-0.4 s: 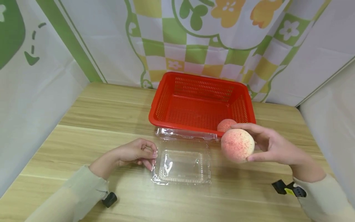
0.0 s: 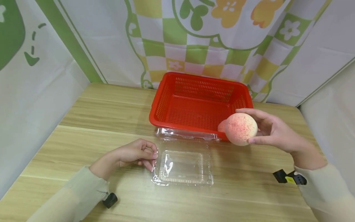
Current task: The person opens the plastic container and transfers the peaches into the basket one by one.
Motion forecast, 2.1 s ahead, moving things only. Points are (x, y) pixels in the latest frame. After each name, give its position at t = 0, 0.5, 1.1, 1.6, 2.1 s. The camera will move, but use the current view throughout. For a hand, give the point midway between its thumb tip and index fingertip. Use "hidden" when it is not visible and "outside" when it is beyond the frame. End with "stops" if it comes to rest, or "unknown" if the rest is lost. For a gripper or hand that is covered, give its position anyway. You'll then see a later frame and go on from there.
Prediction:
pink and cream peach: (241, 129) (239, 104) (220, 110) (209, 119) (206, 122)
right hand: (235, 126) (233, 102) (213, 107) (202, 118) (199, 121)

